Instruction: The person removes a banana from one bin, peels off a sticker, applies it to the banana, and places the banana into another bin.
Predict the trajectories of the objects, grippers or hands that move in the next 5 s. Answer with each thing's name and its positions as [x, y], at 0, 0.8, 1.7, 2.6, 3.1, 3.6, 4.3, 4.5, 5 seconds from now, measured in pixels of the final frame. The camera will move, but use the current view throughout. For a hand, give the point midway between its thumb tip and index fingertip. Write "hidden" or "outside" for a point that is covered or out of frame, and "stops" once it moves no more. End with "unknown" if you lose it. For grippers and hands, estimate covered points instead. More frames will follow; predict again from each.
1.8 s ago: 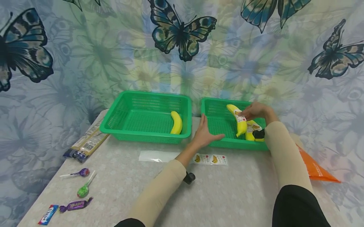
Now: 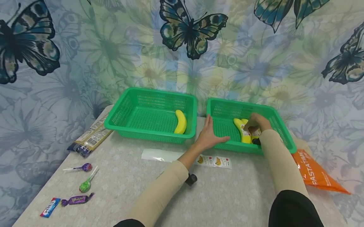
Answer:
left hand: [215, 125] [215, 124] [212, 121] [139, 112] [115, 112] stops
right hand: [241, 129] [245, 123] [237, 124] [221, 128] [215, 129] [210, 131] [194, 123] [184, 118] [169, 107]

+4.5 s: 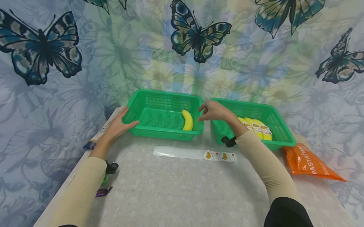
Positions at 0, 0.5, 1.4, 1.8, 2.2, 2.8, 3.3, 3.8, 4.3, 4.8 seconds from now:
yellow banana: [188, 120] [188, 120] [188, 120] [187, 121] [187, 122] [186, 122] [184, 121] [185, 117] [191, 114] [201, 113]
right hand: [193, 116] [179, 107] [179, 111] [180, 116] [180, 116] [180, 117] [179, 115] [180, 111] [186, 106] [197, 107]

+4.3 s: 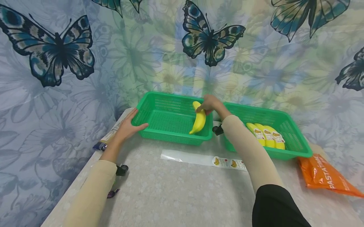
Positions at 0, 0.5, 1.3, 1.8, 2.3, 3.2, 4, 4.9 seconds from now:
yellow banana: [200, 118] [211, 117] [225, 145] [222, 175] [224, 189] [224, 192] stops
right hand: [195, 109] [206, 111] [218, 137] [216, 162] [218, 179] stops

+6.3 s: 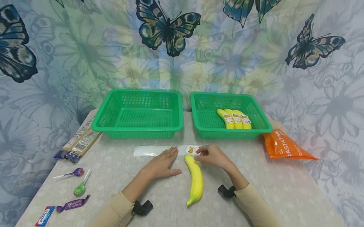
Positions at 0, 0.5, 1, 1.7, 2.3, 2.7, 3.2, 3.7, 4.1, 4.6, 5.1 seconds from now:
white sticker with banana picture: [194, 149] [194, 149] [191, 149] [191, 151] [201, 149] [203, 151] [205, 158] [200, 169] [197, 173] stops
right hand: [191, 156] [186, 148] [186, 149] [187, 148] [197, 145] [201, 146] [203, 152] [198, 162] [194, 166] stops

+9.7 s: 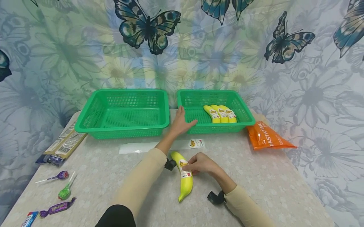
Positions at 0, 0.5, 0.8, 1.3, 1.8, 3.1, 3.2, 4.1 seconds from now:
yellow banana: [186, 175] [185, 175] [186, 175] [202, 164] [215, 135] [205, 110] [205, 112] [205, 116]
white sticker with banana picture: [185, 169] [185, 168] [185, 168] [200, 158] [213, 130] [203, 107] [204, 109] [205, 115]
right hand: [180, 169] [180, 169] [180, 167] [195, 157] [208, 127] [199, 106] [199, 108] [201, 114]

